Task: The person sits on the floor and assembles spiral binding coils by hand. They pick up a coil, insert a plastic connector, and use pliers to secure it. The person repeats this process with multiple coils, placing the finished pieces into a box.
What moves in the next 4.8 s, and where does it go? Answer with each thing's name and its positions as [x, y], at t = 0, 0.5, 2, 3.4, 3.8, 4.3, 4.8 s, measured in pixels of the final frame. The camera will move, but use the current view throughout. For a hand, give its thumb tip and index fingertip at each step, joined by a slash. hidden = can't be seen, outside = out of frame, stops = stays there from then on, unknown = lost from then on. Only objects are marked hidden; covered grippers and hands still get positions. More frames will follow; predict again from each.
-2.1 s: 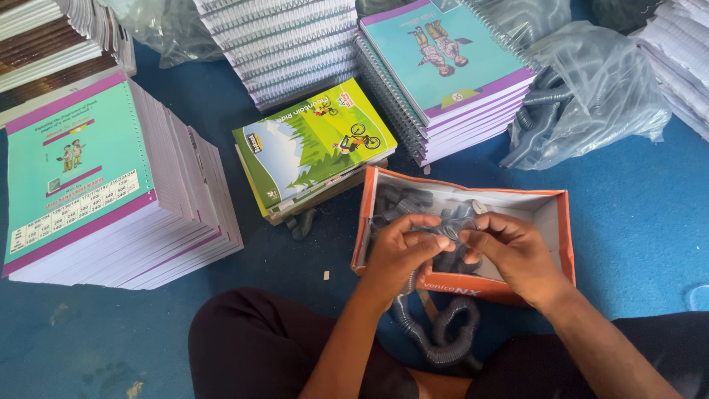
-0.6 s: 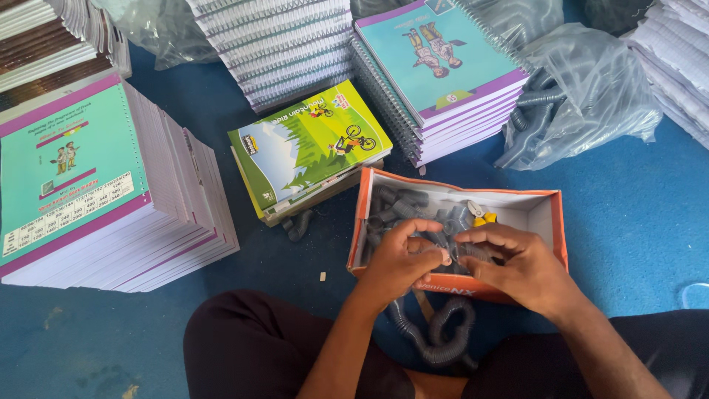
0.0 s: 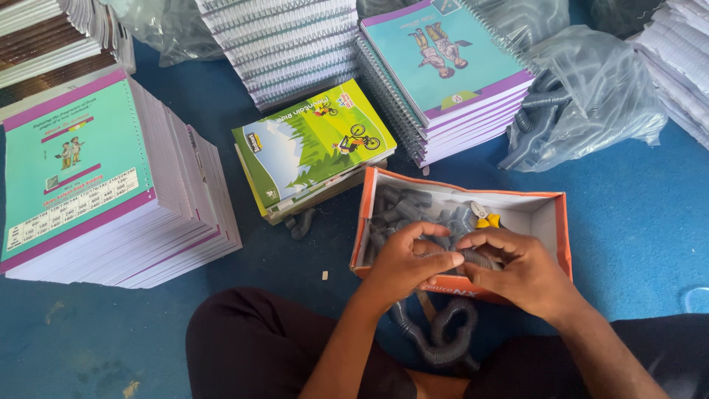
left hand: [456, 259]/[449, 236] [444, 254]/[443, 230] [455, 257]/[446, 234] [441, 253]/[442, 225] [448, 257]/[443, 229] [448, 251]/[443, 225] [447, 256]/[439, 224]
right hand: [466, 270]/[458, 248] [471, 266]/[460, 241] [465, 263]/[456, 243] [471, 257]/[464, 236] [456, 275]/[443, 245] [475, 255]/[467, 234] [456, 274]/[443, 242]

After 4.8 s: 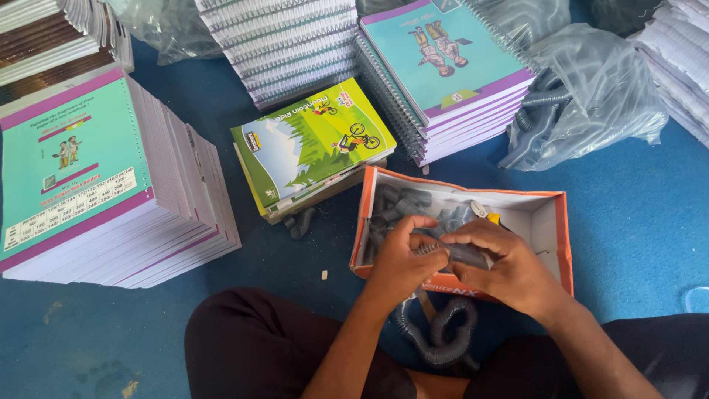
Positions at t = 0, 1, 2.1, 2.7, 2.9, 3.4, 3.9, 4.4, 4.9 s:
left hand: [445, 255]/[437, 223] [445, 254]/[437, 225] [446, 255]/[441, 227] [441, 253]/[446, 230] [445, 254]/[446, 232] [450, 250]/[452, 237] [425, 234]/[426, 232] [414, 227]/[415, 225] [409, 224]/[410, 221]
right hand: [455, 273]/[442, 242] [458, 274]/[443, 241] [455, 271]/[445, 243] [471, 251]/[464, 231] [459, 273]/[443, 239] [467, 253]/[459, 231] [493, 226]/[499, 221] [490, 260]/[503, 248] [482, 233]/[504, 242]

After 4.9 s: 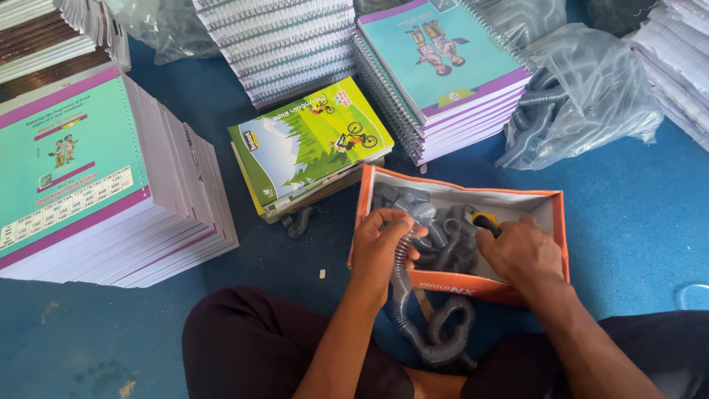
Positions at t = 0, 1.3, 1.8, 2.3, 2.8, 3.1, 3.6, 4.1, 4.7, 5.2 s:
yellow and black pliers: [486, 225] [453, 231] [451, 236] [471, 222] [498, 229] [494, 228] [498, 215] stops
left hand: [409, 220]/[409, 217] [401, 216]/[401, 215] [404, 218]/[404, 217] [404, 216]/[405, 223] [406, 213]/[406, 218] [384, 199]/[415, 202] [404, 209]/[419, 192] [441, 231]/[447, 246] [430, 230]/[430, 221] [443, 240]/[439, 232]
right hand: [481, 230]/[502, 239] [461, 252]/[460, 234] [454, 254]/[462, 242] [469, 233]/[483, 225] [492, 248]/[507, 246] [480, 230]/[492, 212] [428, 269]/[440, 264] [465, 238]/[455, 221] [462, 239]/[455, 224] [461, 245]/[455, 241]

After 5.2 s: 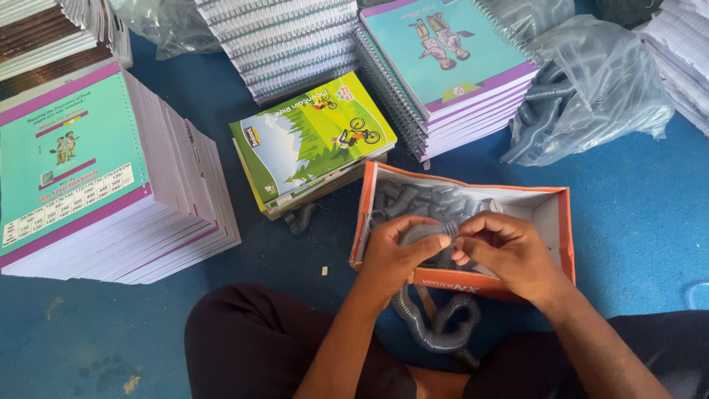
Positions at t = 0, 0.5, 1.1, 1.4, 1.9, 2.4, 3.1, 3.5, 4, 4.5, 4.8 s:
right hand: [463, 244]/[457, 240] [472, 235]/[466, 233] [463, 246]/[460, 242] [470, 235]/[463, 234] [451, 259]/[448, 216] [463, 251]/[460, 225] [457, 256]/[451, 228] [467, 250]/[459, 226] [460, 255]/[454, 230] [460, 257]/[451, 221] [460, 258]/[451, 233]

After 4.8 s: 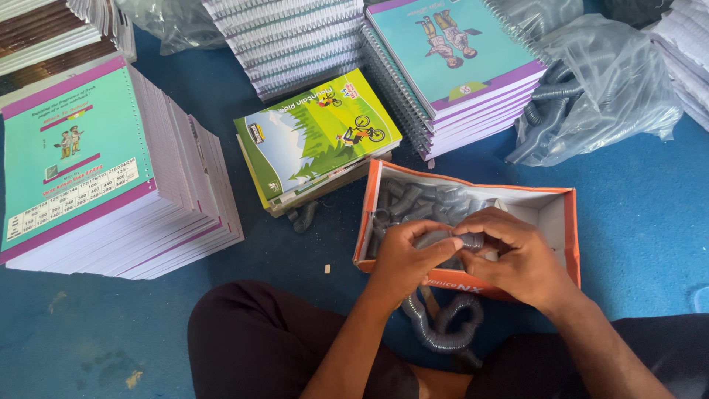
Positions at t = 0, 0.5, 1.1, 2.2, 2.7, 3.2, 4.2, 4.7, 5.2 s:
right hand: [464, 259]/[455, 233] [470, 254]/[462, 224] [467, 255]/[461, 229] [473, 249]/[469, 224] [459, 264]/[449, 232] [472, 248]/[470, 221] [470, 249]/[468, 223] [460, 262]/[454, 234] [468, 254]/[466, 227]

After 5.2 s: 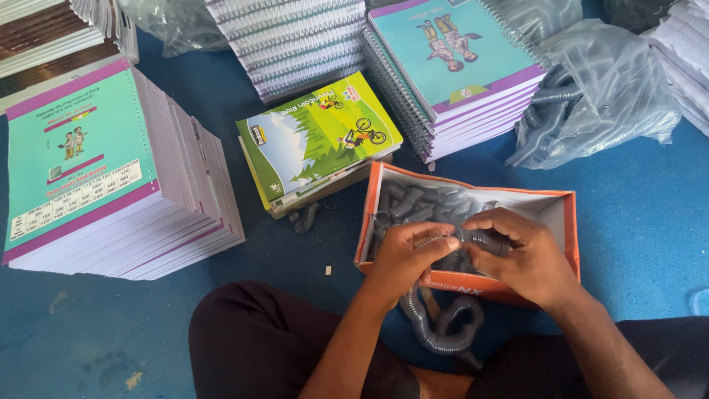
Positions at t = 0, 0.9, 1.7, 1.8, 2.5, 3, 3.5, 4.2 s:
right hand: [469, 254]/[466, 228] [464, 259]/[457, 234] [460, 268]/[449, 236] [461, 265]/[451, 238] [464, 263]/[454, 234] [464, 268]/[451, 240] [476, 256]/[469, 229] [464, 259]/[456, 238]

